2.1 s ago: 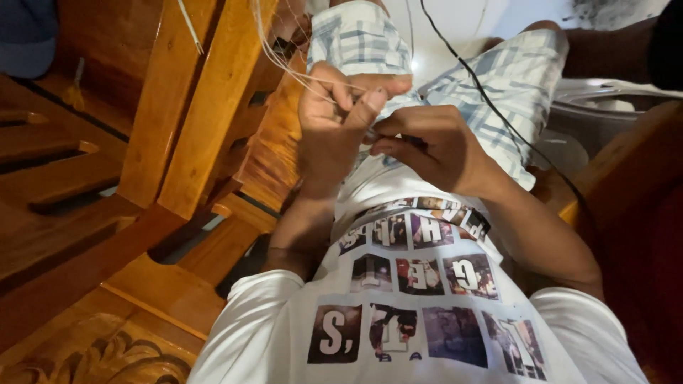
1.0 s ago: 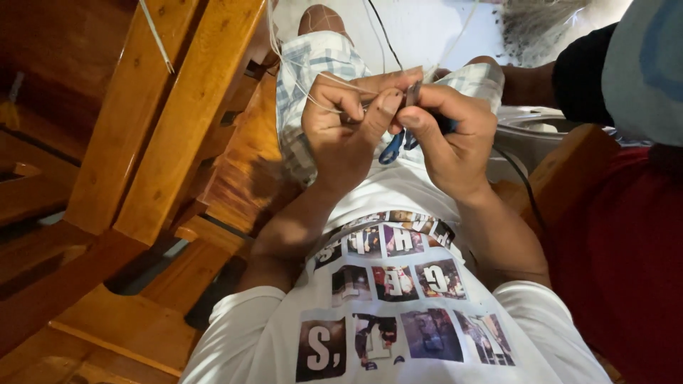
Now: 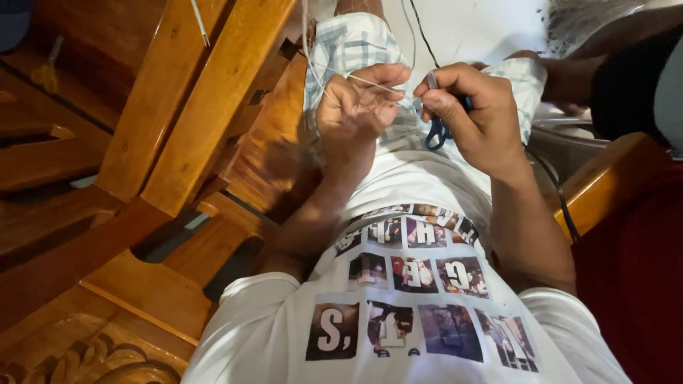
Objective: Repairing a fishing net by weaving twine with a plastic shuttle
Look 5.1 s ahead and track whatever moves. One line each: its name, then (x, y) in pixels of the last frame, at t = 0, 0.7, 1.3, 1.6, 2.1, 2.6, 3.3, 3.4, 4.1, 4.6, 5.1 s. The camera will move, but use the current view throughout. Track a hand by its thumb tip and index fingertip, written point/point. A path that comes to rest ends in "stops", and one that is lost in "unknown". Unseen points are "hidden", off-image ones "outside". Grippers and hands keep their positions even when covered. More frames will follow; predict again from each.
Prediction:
small blue-handled scissors: (437, 117) (428, 107) (419, 96) (416, 98) hidden hidden (383, 158) stops
teal plastic netting shuttle: (465, 103) (526, 121) (472, 130) hidden hidden hidden hidden (423, 19) (468, 40) (438, 46) (487, 34)
white fishing net twine: (336, 75) (328, 98) (329, 77) (330, 83) (265, 64) (228, 52) outside outside hidden hidden (324, 24)
left hand: (387, 110)/(358, 116) (387, 114)/(349, 130) (392, 104)/(350, 115) (391, 109)/(351, 121) (331, 73)/(302, 87) (273, 65)/(249, 79) (400, 65)/(401, 39) (394, 57)/(397, 60) (410, 103)/(392, 49) (409, 76)/(423, 71) (376, 81)/(386, 79)
right hand: (429, 91)/(421, 94) (481, 101)/(470, 76) (416, 104)/(426, 83) (416, 107)/(430, 87) (383, 137)/(381, 140) (347, 147)/(353, 154) (391, 16)/(393, 8) outside (509, 23)/(481, 13) (448, 48)/(422, 38) (547, 12)/(520, 4)

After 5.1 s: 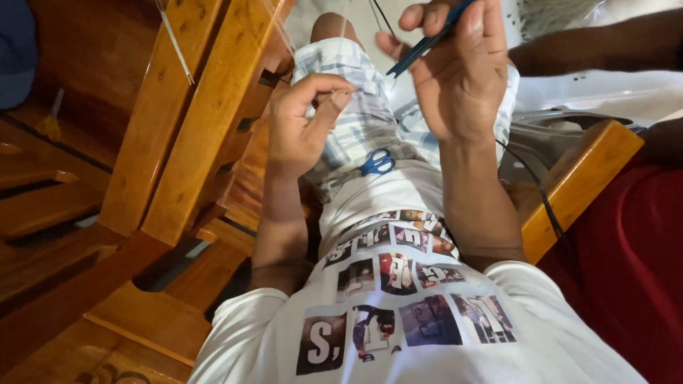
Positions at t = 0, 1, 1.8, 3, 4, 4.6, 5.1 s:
teal plastic netting shuttle: (429, 41) (429, 46) (402, 58) (461, 55) (408, 80) (398, 87) (393, 88)
white fishing net twine: (288, 48) (269, 41) (238, 30) (244, 52) (227, 50) (238, 44) hidden
left hand: (343, 94)/(353, 91) (308, 86)/(313, 85) (289, 61)/(294, 58) (302, 72)/(305, 67) (278, 64)/(282, 58) (291, 60)/(294, 52) (255, 51)/(257, 45)
right hand: (477, 15)/(453, 11) (437, 43)/(415, 5) (403, 71)/(397, 50) (464, 63)/(432, 20) (406, 99)/(402, 52) (410, 95)/(393, 67) (403, 94)/(387, 78)

